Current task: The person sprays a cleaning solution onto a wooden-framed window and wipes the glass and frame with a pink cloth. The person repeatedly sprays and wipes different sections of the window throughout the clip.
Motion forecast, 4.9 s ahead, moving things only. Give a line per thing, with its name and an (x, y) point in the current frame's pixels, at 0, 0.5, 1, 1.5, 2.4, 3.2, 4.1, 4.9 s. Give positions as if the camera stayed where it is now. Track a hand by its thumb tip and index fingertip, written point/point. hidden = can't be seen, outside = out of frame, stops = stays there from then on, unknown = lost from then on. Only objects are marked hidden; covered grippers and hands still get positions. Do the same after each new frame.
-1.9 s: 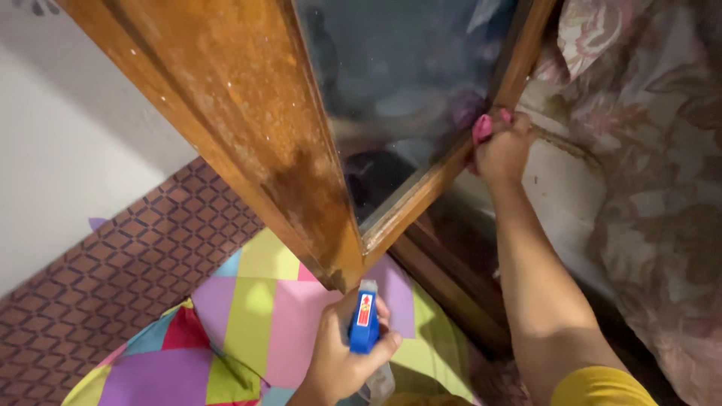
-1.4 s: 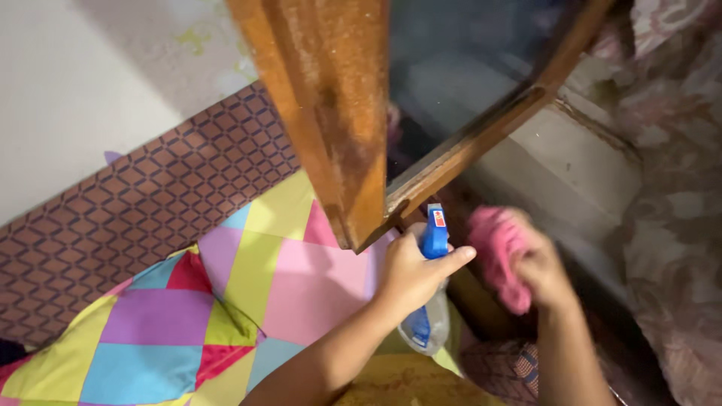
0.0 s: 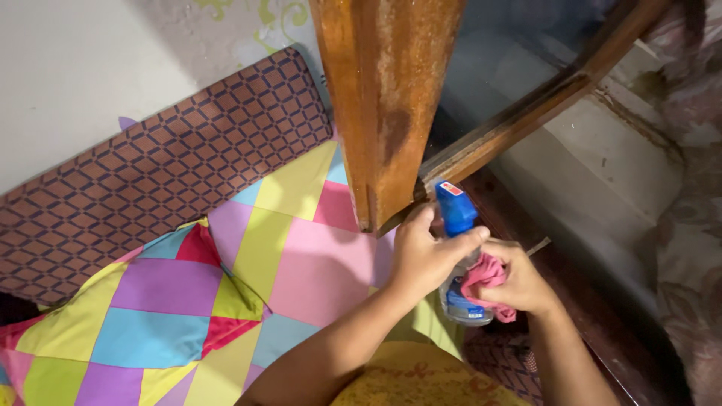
clear spray bottle with blue trigger head: (463, 257) (486, 243) (496, 243) (501, 232) (408, 296) (423, 284) (410, 294) (406, 300)
pink cloth: (487, 284) (510, 272) (519, 273) (522, 262) (442, 192) (454, 188) (435, 208) (474, 170)
left hand: (481, 230)/(460, 221) (511, 216)/(490, 203) (523, 217)/(493, 209) (536, 202)/(500, 199) (431, 313)/(424, 263) (448, 306)/(443, 259) (433, 312)/(428, 261) (427, 319)/(422, 267)
right hand: (475, 290)/(465, 264) (502, 277)/(492, 251) (504, 274)/(497, 247) (510, 259)/(503, 234) (437, 213)/(436, 191) (455, 206)/(456, 176) (425, 220)/(444, 196) (467, 192)/(459, 165)

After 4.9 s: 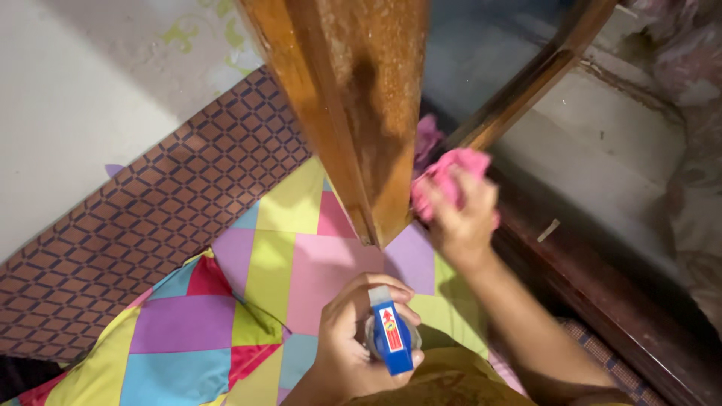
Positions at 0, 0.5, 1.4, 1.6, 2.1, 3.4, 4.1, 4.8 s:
clear spray bottle with blue trigger head: (390, 335) (390, 339) (392, 347) (393, 345) (410, 343) (429, 273) (413, 312) (404, 305)
pink cloth: (449, 180) (469, 161) (430, 208) (440, 196) (438, 201) (460, 232) (418, 210) (445, 194)
left hand: (415, 352)/(402, 298) (416, 357)/(403, 303) (417, 364)/(404, 309) (420, 365)/(407, 311) (438, 368)/(429, 312) (453, 264)/(425, 245) (435, 318)/(410, 286) (428, 322)/(407, 285)
right hand: (446, 202)/(432, 178) (450, 190)/(441, 168) (427, 223)/(419, 203) (428, 223)/(417, 204) (428, 216)/(417, 202) (457, 241)/(454, 225) (426, 227)/(422, 198) (437, 227)/(423, 204)

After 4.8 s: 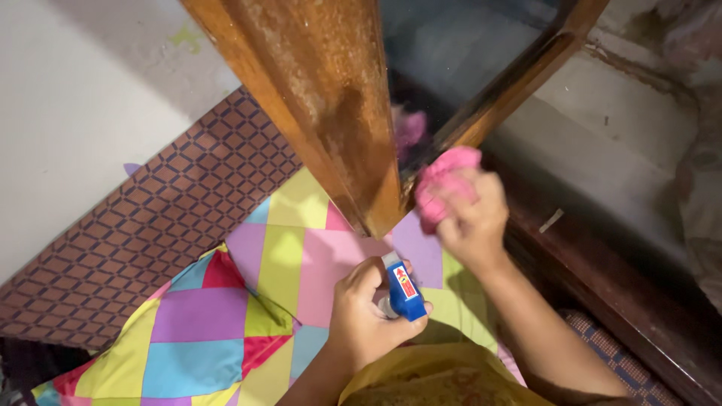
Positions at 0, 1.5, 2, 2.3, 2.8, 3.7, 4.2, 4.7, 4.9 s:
clear spray bottle with blue trigger head: (402, 293) (415, 293) (507, 216) (582, 167) (610, 134) (597, 138) (534, 202) (495, 252) (492, 262)
pink cloth: (444, 184) (556, 55) (532, 217) (596, 281) (656, 324) (671, 320) (611, 104) (560, 89) (556, 84)
left hand: (425, 310)/(405, 274) (444, 307)/(423, 262) (547, 198)/(530, 166) (649, 107)/(610, 113) (659, 61)/(641, 66) (638, 62)/(623, 69) (576, 188)/(551, 158) (524, 257)/(506, 210) (521, 269)/(503, 218)
right hand: (438, 218)/(422, 194) (558, 56)/(555, 40) (517, 218)/(513, 197) (606, 281)/(612, 262) (655, 327)/(665, 299) (687, 291)/(678, 272) (628, 104)/(628, 73) (574, 73)/(558, 57) (579, 76)/(564, 54)

